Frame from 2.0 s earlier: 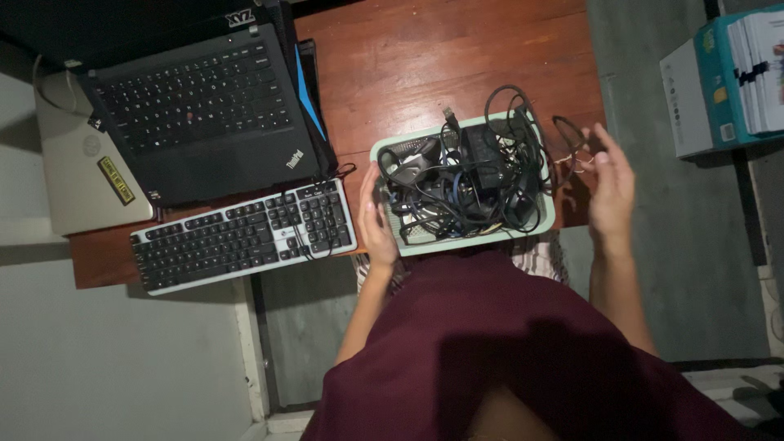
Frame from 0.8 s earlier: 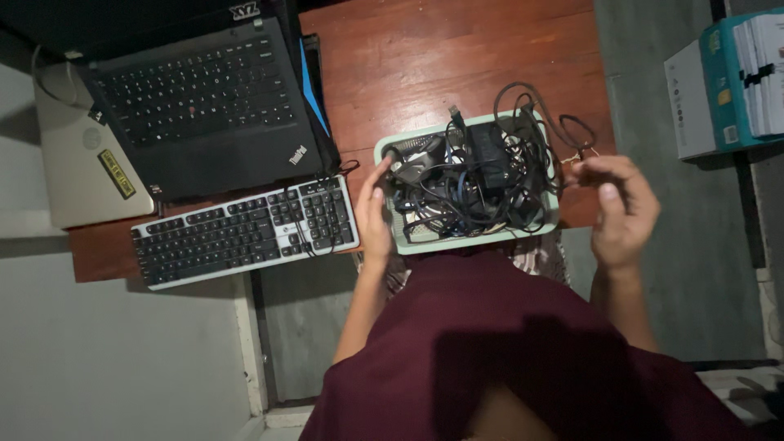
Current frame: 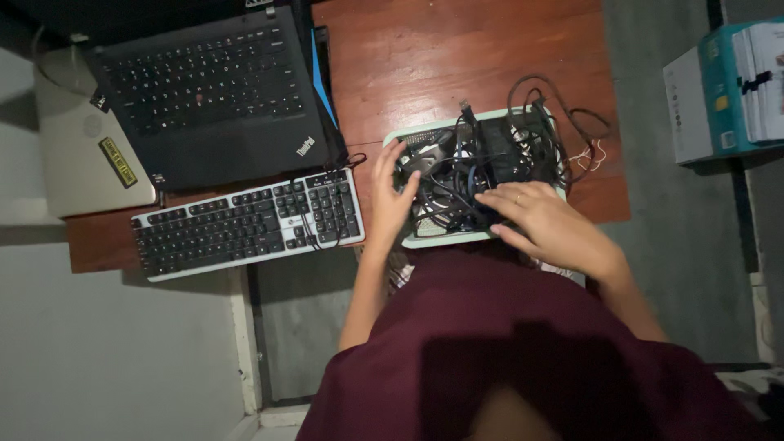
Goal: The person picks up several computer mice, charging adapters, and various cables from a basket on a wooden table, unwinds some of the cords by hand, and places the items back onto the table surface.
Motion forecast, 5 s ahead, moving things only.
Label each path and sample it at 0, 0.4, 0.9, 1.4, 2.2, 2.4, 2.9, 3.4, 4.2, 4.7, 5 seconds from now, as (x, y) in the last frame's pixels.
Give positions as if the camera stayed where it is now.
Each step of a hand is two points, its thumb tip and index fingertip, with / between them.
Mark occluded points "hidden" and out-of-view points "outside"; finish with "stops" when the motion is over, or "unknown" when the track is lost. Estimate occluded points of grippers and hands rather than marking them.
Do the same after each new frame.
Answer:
black and silver mouse: (425, 159) (425, 159) (428, 160) (429, 156) (425, 144) (416, 144) (454, 153) (425, 146) (373, 102) (366, 109) (369, 119)
left hand: (418, 174)/(403, 145) (427, 178)/(407, 143) (424, 176)/(416, 160) (433, 185)/(408, 146) (418, 153)/(413, 142) (385, 143)/(403, 145) (420, 150)/(437, 145) (423, 179)/(398, 133) (392, 159)/(375, 139) (395, 169)/(391, 141) (405, 167)/(402, 149)
right hand: (494, 230)/(480, 197) (484, 200)/(478, 165) (440, 176)/(440, 144) (456, 155)/(457, 147) (491, 190)/(485, 169) (494, 175)/(490, 149) (479, 179)/(472, 139) (452, 174)/(447, 127) (382, 107)/(388, 90) (378, 122)/(381, 98) (379, 109)/(376, 98)

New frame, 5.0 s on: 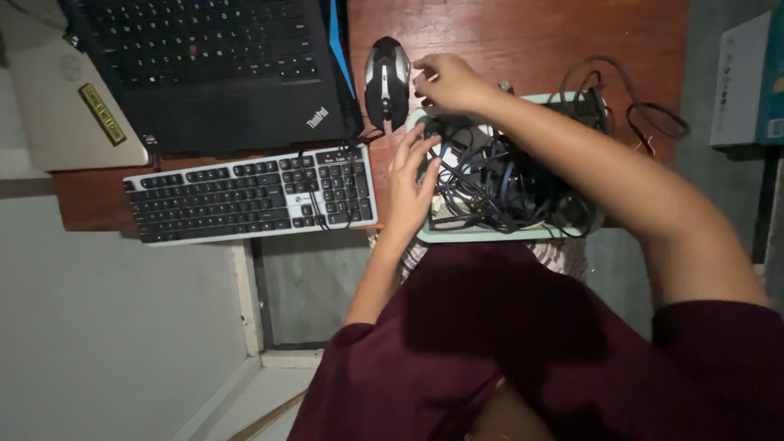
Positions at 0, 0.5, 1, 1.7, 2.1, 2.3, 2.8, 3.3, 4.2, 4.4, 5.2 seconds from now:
black wired mouse: hidden hidden (599, 220) (594, 225) (553, 223) (508, 207) (409, 180) (550, 214) (389, 176) (444, 156) (562, 189)
left hand: (439, 161)/(438, 139) (458, 167)/(461, 145) (560, 225)/(565, 183) (571, 245)/(564, 184) (496, 217)/(550, 177) (434, 203)/(501, 152) (338, 188)/(410, 133) (507, 188)/(566, 173) (303, 172)/(374, 103) (386, 136)/(439, 93) (549, 114)/(590, 102)
right hand: (412, 80)/(408, 63) (634, 199)/(624, 149) (591, 248)/(598, 226) (611, 253)/(616, 221) (632, 285)/(603, 184) (568, 264)/(566, 223) (730, 190)/(718, 186) (666, 192)/(662, 205) (760, 68)/(745, 65) outside (670, 167)/(679, 155)

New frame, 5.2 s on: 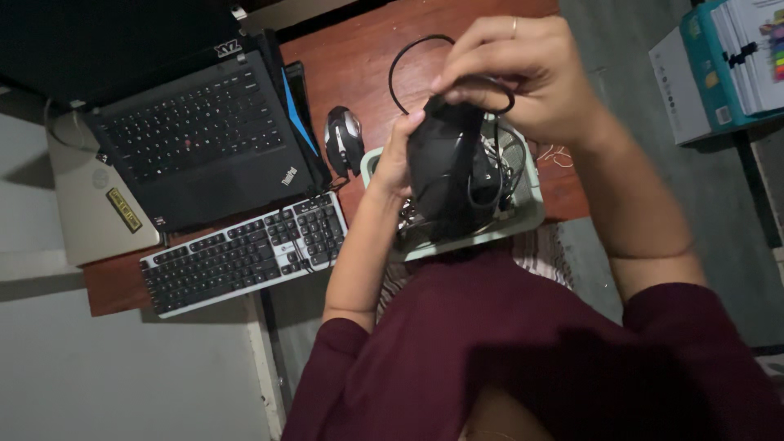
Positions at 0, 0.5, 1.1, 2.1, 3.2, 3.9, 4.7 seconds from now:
black wired mouse: (448, 165) (451, 171) (404, 150) (367, 103) (421, 70) (422, 77) (422, 77)
left hand: (418, 109)/(455, 99) (420, 141)/(468, 114) (362, 130)/(406, 88) (331, 110)/(330, 78) (389, 71)/(397, 72) (365, 130)/(372, 113) (429, 195)/(423, 167)
right hand: (446, 99)/(442, 87) (449, 104)/(444, 79) (531, 59)/(513, 46) outside (417, 71)/(426, 33) (473, 104)/(466, 83) (474, 178)/(477, 143)

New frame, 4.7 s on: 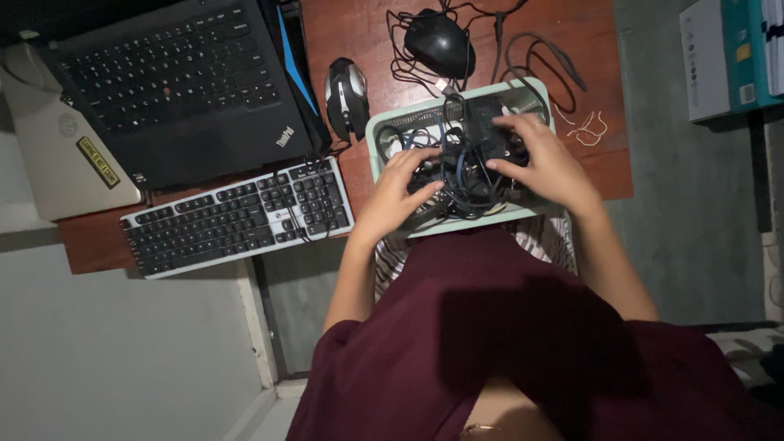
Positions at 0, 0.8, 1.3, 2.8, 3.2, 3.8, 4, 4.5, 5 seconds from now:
black power adapter brick: (489, 129) (507, 95) (557, 66) hidden hidden (748, 44) (760, 46) (521, 156) (775, 61)
tangled bunch of cables: (459, 175) (462, 175) (439, 160) (447, 169) (445, 173) (471, 166) (464, 167) (456, 192) (477, 168)
left hand: (441, 186)/(436, 153) (442, 185)/(436, 154) (504, 207)/(501, 165) (321, 130)/(322, 131) (354, 134)/(375, 130) (446, 162)/(444, 144) (434, 147)/(435, 142) (466, 116)/(464, 113) (482, 165)/(477, 149)
right hand: (490, 168)/(496, 127) (523, 144)/(535, 74) (548, 143)/(593, 25) outside outside (724, 82)/outside (716, 111)/(704, 38) (518, 211)/(486, 157) (712, 175)/(704, 57)

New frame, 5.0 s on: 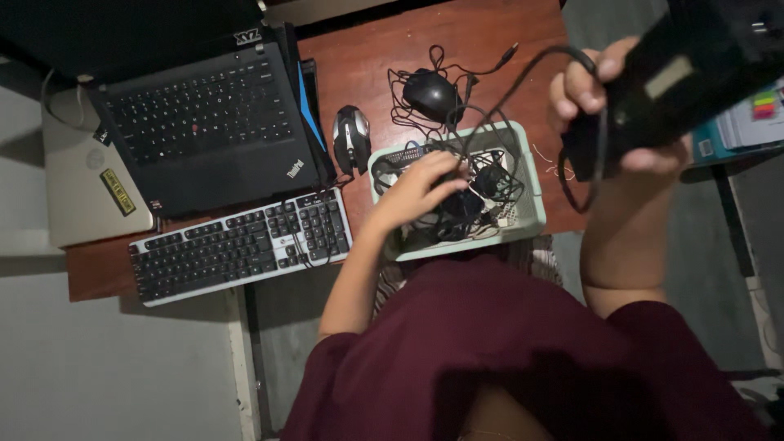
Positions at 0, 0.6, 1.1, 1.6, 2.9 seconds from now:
black power adapter brick: (668, 88) (503, 153) (538, 134) (683, 96) (555, 120)
left hand: (466, 189)/(461, 177) (457, 165)/(469, 156) (473, 196)/(455, 125) (434, 199)/(429, 188) (452, 159)/(447, 158)
right hand: (633, 165)/(612, 79) (508, 212)/(480, 142) (525, 183)/(507, 128) (709, 101)/(684, 56) (556, 182)/(524, 127)

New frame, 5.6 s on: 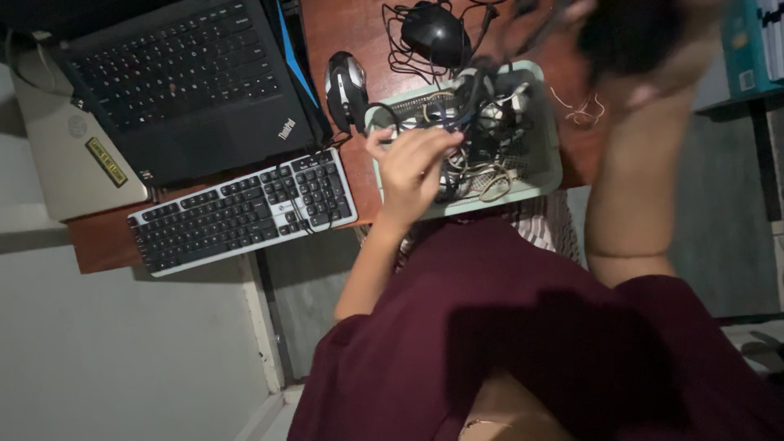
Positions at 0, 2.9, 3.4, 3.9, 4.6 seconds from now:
black power adapter brick: (631, 31) hidden hidden hidden (490, 31)
tangled bunch of cables: (472, 137) (451, 138) (462, 137) (451, 136) (447, 132)
left hand: (444, 151)/(460, 140) (411, 131)/(401, 147) (445, 117)/(431, 132) (427, 186)/(427, 164) (425, 179)/(435, 160)

